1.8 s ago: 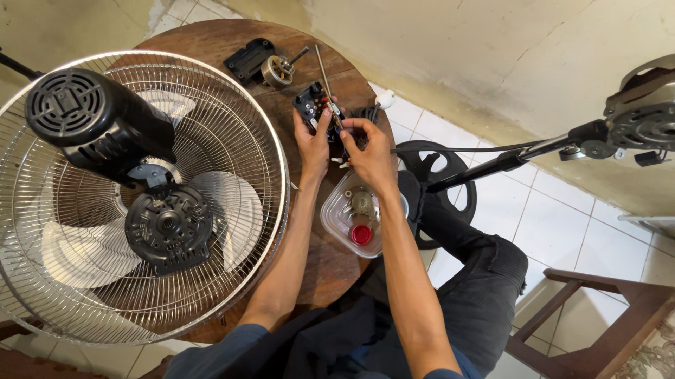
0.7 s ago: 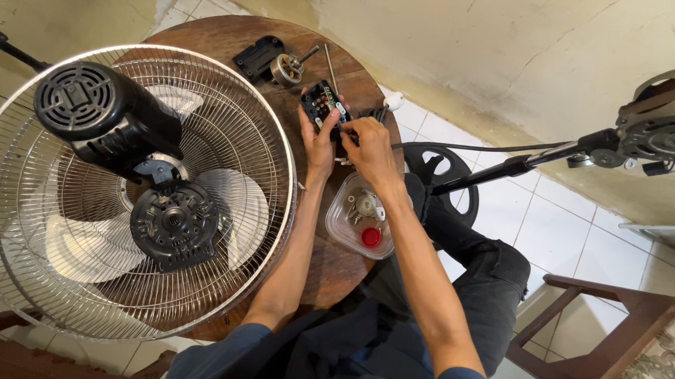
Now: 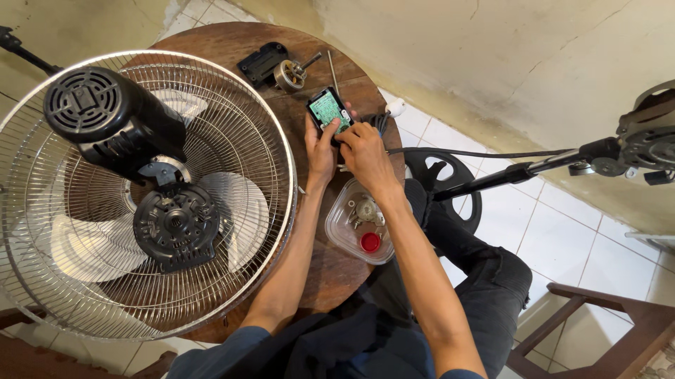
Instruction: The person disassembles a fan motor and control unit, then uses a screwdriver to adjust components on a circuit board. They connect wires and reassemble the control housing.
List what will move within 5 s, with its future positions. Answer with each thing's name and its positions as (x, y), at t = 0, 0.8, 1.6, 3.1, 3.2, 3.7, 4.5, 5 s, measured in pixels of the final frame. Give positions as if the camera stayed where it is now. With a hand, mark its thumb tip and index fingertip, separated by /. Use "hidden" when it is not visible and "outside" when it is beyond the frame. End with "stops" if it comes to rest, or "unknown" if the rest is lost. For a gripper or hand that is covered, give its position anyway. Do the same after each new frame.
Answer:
green circuit board: (328, 111) (335, 108) (341, 111) (321, 132) (318, 134) (319, 137) (322, 139) (329, 140)
black plastic control housing: (325, 106) (333, 103) (339, 107) (319, 129) (318, 129) (318, 131) (321, 134) (328, 134)
red-handled screwdriver: (335, 82) (335, 82) (335, 82) (335, 82) (335, 82) (321, 103) (341, 102) (374, 141)
left hand: (337, 120)/(330, 101) (339, 119)/(336, 106) (341, 124)/(340, 109) (320, 140)/(302, 117) (319, 141)/(300, 118) (317, 141)/(302, 126) (321, 144)/(315, 129) (329, 142)/(327, 130)
right hand: (343, 145)/(338, 138) (345, 141)/(340, 135) (351, 132)/(363, 118) (354, 131)/(351, 117) (345, 123)/(350, 113) (332, 121)/(344, 121) (348, 99)/(353, 87) (380, 125)/(372, 113)

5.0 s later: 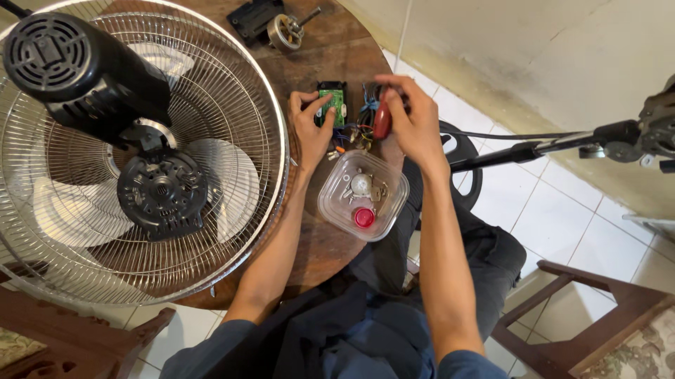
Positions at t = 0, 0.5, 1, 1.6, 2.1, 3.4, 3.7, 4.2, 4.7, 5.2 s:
red-handled screwdriver: (384, 111) (349, 82) (354, 85) (350, 77) (350, 77) (350, 77) (350, 77) (350, 77) (350, 77) (347, 84)
right hand: (389, 93)/(381, 78) (348, 95)/(351, 82) (355, 93)/(356, 81) (364, 188)/(355, 185) (361, 197)/(359, 193) (358, 105)/(358, 103) (366, 101)/(366, 99) (347, 101)/(344, 93) (349, 97)/(350, 87) (364, 94)/(354, 86)

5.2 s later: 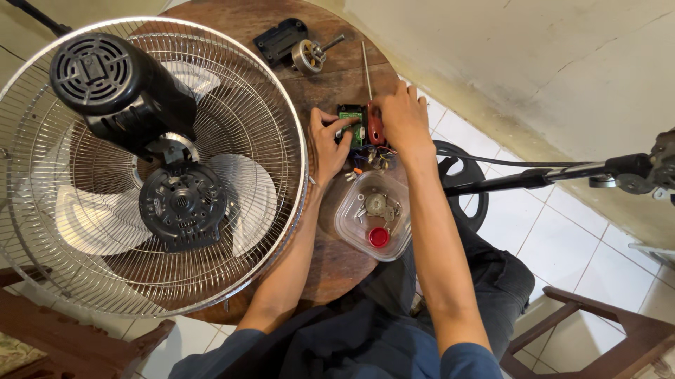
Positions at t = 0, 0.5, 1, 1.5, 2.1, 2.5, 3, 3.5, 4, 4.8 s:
red-handled screwdriver: (372, 107) (372, 118) (421, 77) (410, 76) (401, 73) (391, 70) (404, 78) (401, 77) (398, 78) (407, 79)
right hand: (383, 115)/(374, 108) (382, 132)/(363, 117) (423, 67)/(445, 43) (404, 65)/(427, 44) (392, 66)/(416, 36) (380, 76)/(404, 29) (381, 82)/(417, 36) (377, 82)/(403, 35) (374, 73)/(394, 48) (387, 81)/(408, 42)

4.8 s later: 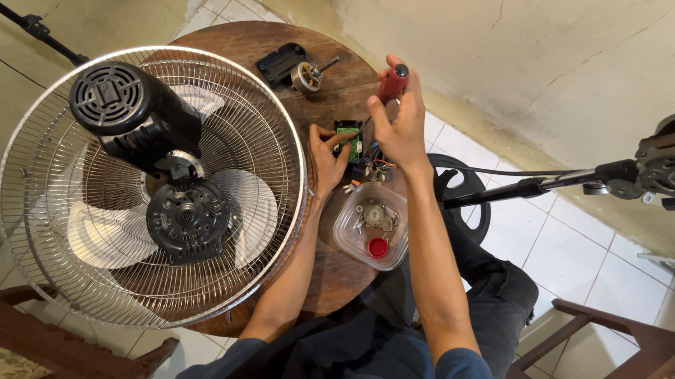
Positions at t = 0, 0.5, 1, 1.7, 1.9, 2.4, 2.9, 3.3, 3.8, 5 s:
red-handled screwdriver: (386, 94) (387, 81) (380, 88) (374, 91) (381, 92) (369, 90) (370, 85) (378, 84) (381, 88) (416, 214)
right hand: (374, 96)/(391, 60) (384, 85)/(406, 42) (387, 77)/(397, 51) (374, 72)/(377, 46) (365, 73)/(383, 54) (363, 79)/(367, 45) (369, 79)/(373, 44) (371, 80)/(390, 45) (383, 88)/(394, 45) (380, 201)/(384, 197)

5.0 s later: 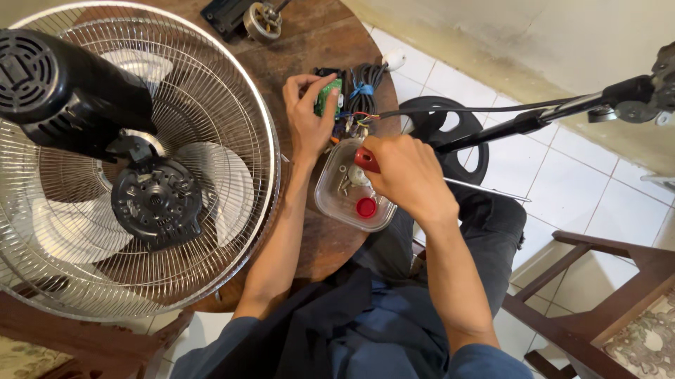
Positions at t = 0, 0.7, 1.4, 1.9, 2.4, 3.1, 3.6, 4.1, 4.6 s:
red-handled screwdriver: (406, 171) (425, 176) (421, 188) (419, 186) (419, 185) (423, 181) (420, 153) (407, 117) (378, 78)
small metal screw: hidden hidden hidden hidden hidden (394, 147) (388, 118) hidden hidden
left hand: (334, 93)/(332, 78) (369, 149)/(367, 144) (373, 174)/(374, 179) (369, 168)/(370, 166) (376, 179)/(378, 178) (388, 144)/(390, 143) (380, 117)/(387, 118) (343, 92)/(339, 82) (323, 101)/(306, 79)
right hand: (365, 161)/(369, 155) (392, 168)/(392, 158) (400, 171)/(398, 161) (398, 176)/(402, 163) (399, 174)/(401, 163) (395, 163)/(403, 149) (391, 128)/(396, 113) (381, 99)/(381, 91) (347, 81)/(345, 70)

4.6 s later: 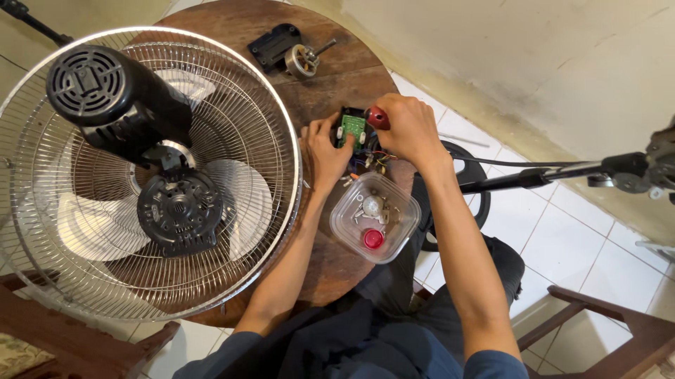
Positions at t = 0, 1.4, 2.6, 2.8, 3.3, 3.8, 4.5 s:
green circuit board: (352, 128) (354, 145) (357, 135) stops
black plastic control housing: (352, 122) (345, 138) (358, 131) stops
red-handled screwdriver: (406, 126) (383, 125) (372, 80) (372, 81) (369, 81) (366, 82) (369, 89)
left hand: (349, 138)/(336, 116) (351, 139)/(343, 117) (353, 137)/(347, 121) stops
right hand: (377, 126)/(377, 115) (360, 130)/(353, 119) (366, 69)/(381, 44) (367, 70)/(381, 45) (358, 74)/(376, 41) (349, 81)/(366, 34) (363, 94)/(367, 59)

